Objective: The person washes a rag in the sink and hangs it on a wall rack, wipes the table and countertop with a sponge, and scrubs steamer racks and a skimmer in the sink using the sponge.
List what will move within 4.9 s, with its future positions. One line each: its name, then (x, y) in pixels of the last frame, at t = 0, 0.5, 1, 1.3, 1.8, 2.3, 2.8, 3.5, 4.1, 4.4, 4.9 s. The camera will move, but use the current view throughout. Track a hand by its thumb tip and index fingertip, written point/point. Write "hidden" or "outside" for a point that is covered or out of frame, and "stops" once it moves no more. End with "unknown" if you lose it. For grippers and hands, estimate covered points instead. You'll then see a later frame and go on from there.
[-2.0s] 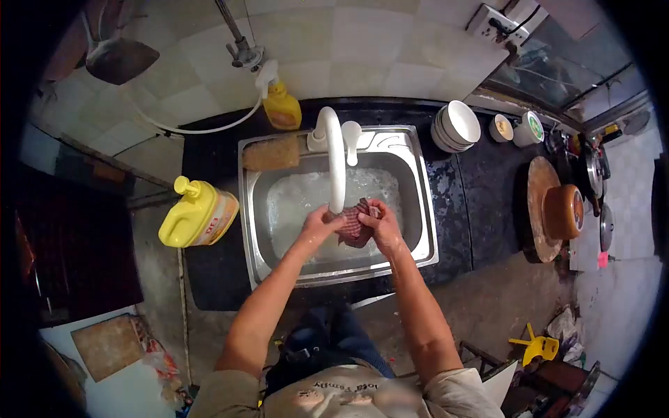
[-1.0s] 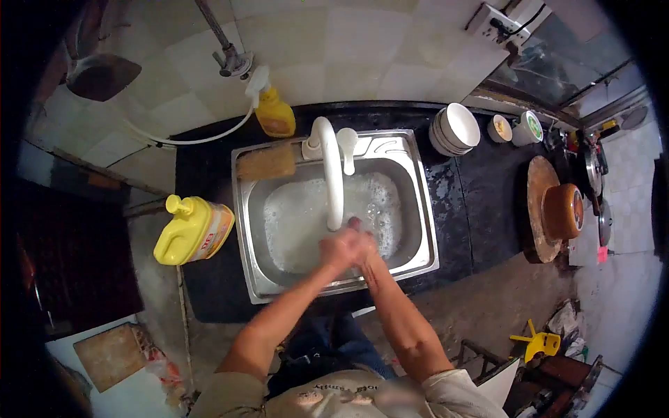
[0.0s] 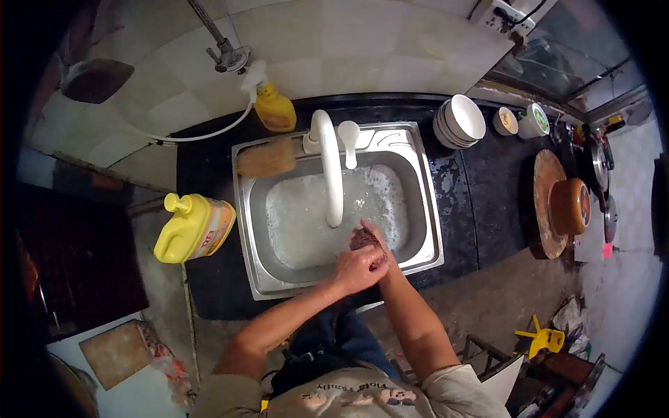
red checkered rag: (364, 240) (319, 231) (354, 229) (332, 231) (367, 237) (326, 238) (353, 231) (346, 228) (341, 225) (349, 206) (362, 231)
left hand: (385, 264)/(379, 257) (290, 222)/(287, 221) (365, 242)/(359, 237) (298, 218)/(294, 209) (383, 248)/(379, 250) (297, 219)/(295, 216) (377, 251)/(368, 248) (368, 246)/(367, 246) (317, 204)/(319, 203) (291, 239)/(290, 236) (326, 229)/(329, 230)
right hand: (353, 226)/(350, 230) (357, 227)/(349, 234) (353, 226)/(344, 229) (351, 240)/(350, 234) (366, 229)/(353, 225) (354, 227)/(345, 229) (355, 227)/(345, 231) (358, 228)/(345, 232) (346, 224)/(349, 223) (381, 237)/(381, 220) (357, 237)/(348, 235)

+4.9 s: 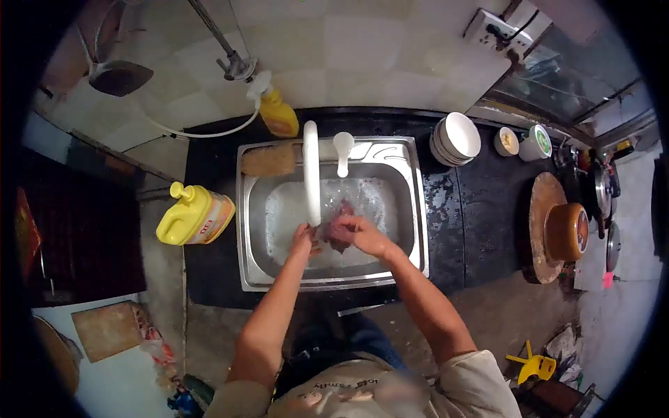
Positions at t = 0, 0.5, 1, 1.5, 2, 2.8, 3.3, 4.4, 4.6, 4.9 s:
red checkered rag: (341, 230) (374, 227) (379, 226) (345, 216) (358, 247) (365, 236) (338, 220) (354, 251) (357, 256) (341, 241)
left hand: (314, 228)/(317, 229) (397, 247)/(388, 238) (385, 240)/(377, 241) (309, 246)/(302, 240) (326, 232)/(328, 233) (393, 250)/(383, 246) (295, 214)/(293, 216) (373, 247)/(363, 245) (352, 235)/(346, 236) (310, 233)/(309, 230)
right hand: (335, 235)/(328, 233) (371, 217)/(359, 218) (376, 213)/(369, 221) (388, 244)/(383, 226) (353, 237)/(352, 237) (375, 205)/(366, 219) (373, 227)/(373, 216) (361, 229)/(351, 235) (352, 228)/(346, 237) (372, 219)/(367, 228)

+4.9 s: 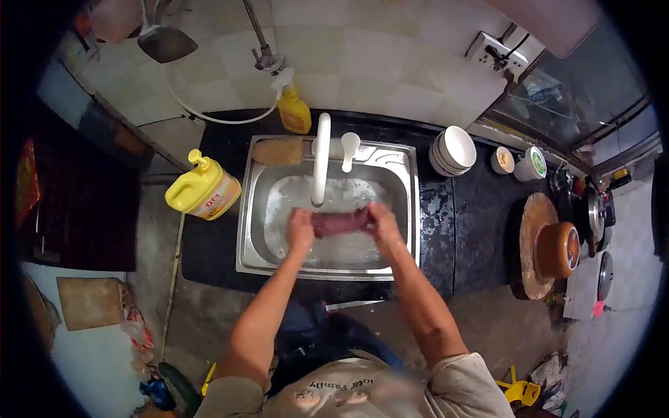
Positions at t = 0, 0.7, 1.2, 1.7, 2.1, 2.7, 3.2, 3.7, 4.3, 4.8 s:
red checkered rag: (340, 223) (359, 230) (360, 205) (376, 222) (353, 223) (333, 232) (314, 242) (337, 226) (350, 226) (359, 226)
left hand: (311, 214)/(310, 212) (340, 236)/(334, 215) (353, 214)/(352, 197) (357, 251)/(373, 209) (344, 225)/(375, 220) (321, 199)/(329, 188) (334, 213)/(358, 175) (361, 176)/(369, 181) (372, 161)/(370, 161) (349, 222)/(352, 204)
right hand: (371, 203)/(365, 211) (375, 210)/(373, 219) (386, 207)/(379, 194) (367, 237)/(365, 222) (341, 263)/(340, 250) (333, 214)/(345, 202) (307, 256)/(301, 258) (308, 257)/(323, 253) (334, 226)/(356, 203) (388, 221)/(375, 219)

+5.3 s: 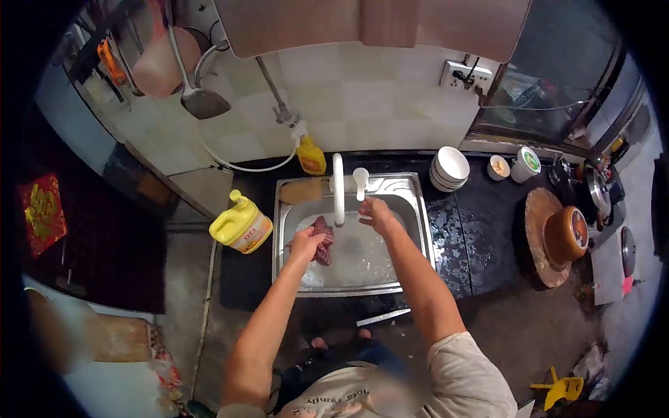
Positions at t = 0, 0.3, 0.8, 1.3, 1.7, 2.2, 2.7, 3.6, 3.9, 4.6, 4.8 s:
red checkered rag: (323, 240) (343, 223) (329, 231) (358, 215) (350, 226) (354, 221) (348, 226) (345, 231) (344, 233) hidden hidden
left hand: (324, 234)/(327, 231) (338, 224)/(340, 216) (323, 222)/(324, 214) (339, 236)/(331, 222) (352, 242)/(342, 233) (344, 220)/(334, 207) (335, 217)/(333, 206) (339, 243)/(338, 236) (339, 248)/(340, 231) (340, 238)/(344, 242) (336, 237)/(340, 241)
right hand: (365, 196)/(362, 198) (355, 209)/(354, 196) (328, 220)/(330, 213) (369, 205)/(370, 203) (359, 211)/(364, 208) (374, 197)/(372, 174) (360, 218)/(344, 224) (342, 259)/(339, 251) (342, 251)/(345, 242) (331, 282)/(326, 272) (327, 276)/(327, 264)

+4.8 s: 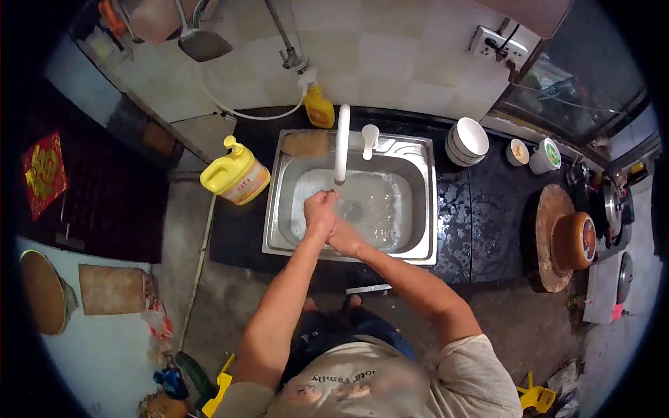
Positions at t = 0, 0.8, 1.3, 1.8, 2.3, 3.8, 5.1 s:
red checkered rag: hidden (241, 255) (183, 272) (149, 207) (142, 128) (125, 17) (119, 8)
left hand: (333, 191)/(336, 197) (196, 288)/(198, 275) (141, 311)/(134, 298) (92, 230)/(91, 225) (86, 162)/(88, 155) unknown
right hand: (318, 233)/(319, 221) (220, 282)/(223, 278) (131, 306)/(134, 297) (103, 209)/(105, 204) (80, 134)/(86, 132) unknown

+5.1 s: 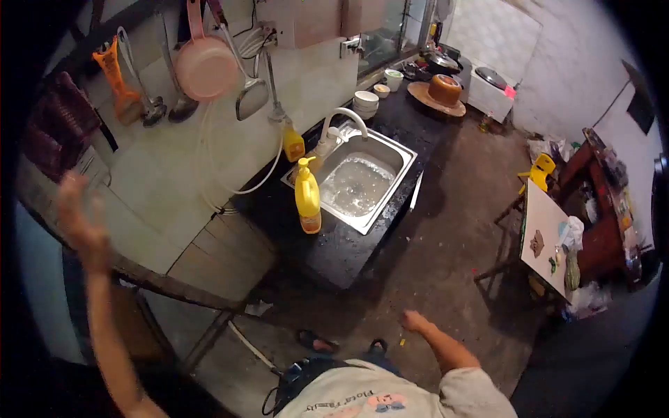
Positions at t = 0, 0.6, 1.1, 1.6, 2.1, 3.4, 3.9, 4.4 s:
yellow detergent pump jug: (307, 199) (311, 203) (287, 189) (270, 165) (258, 160) hidden hidden hidden
brown sponge cloth: (537, 243) (537, 243) (537, 243) (537, 243) (537, 243) (537, 243) (542, 234) (552, 261)
green chili peppers: (553, 264) (553, 264) (553, 264) (553, 264) (553, 264) (553, 264) (555, 253) (559, 247)
left hand: (88, 196)/(79, 177) (322, 198)/(306, 192) (282, 165)/(274, 164) (266, 147)/(263, 139) (266, 145)/(257, 135) (546, 214)/(548, 209) (554, 235)/(558, 227) (567, 255)/(568, 249)
right hand: (398, 323)/(401, 315) (446, 339)/(448, 335) (398, 288)/(398, 284) (391, 269)/(391, 266) (432, 271)/(430, 271) (559, 261)/(561, 261) (567, 250)/(572, 246) (570, 255)/(571, 252)

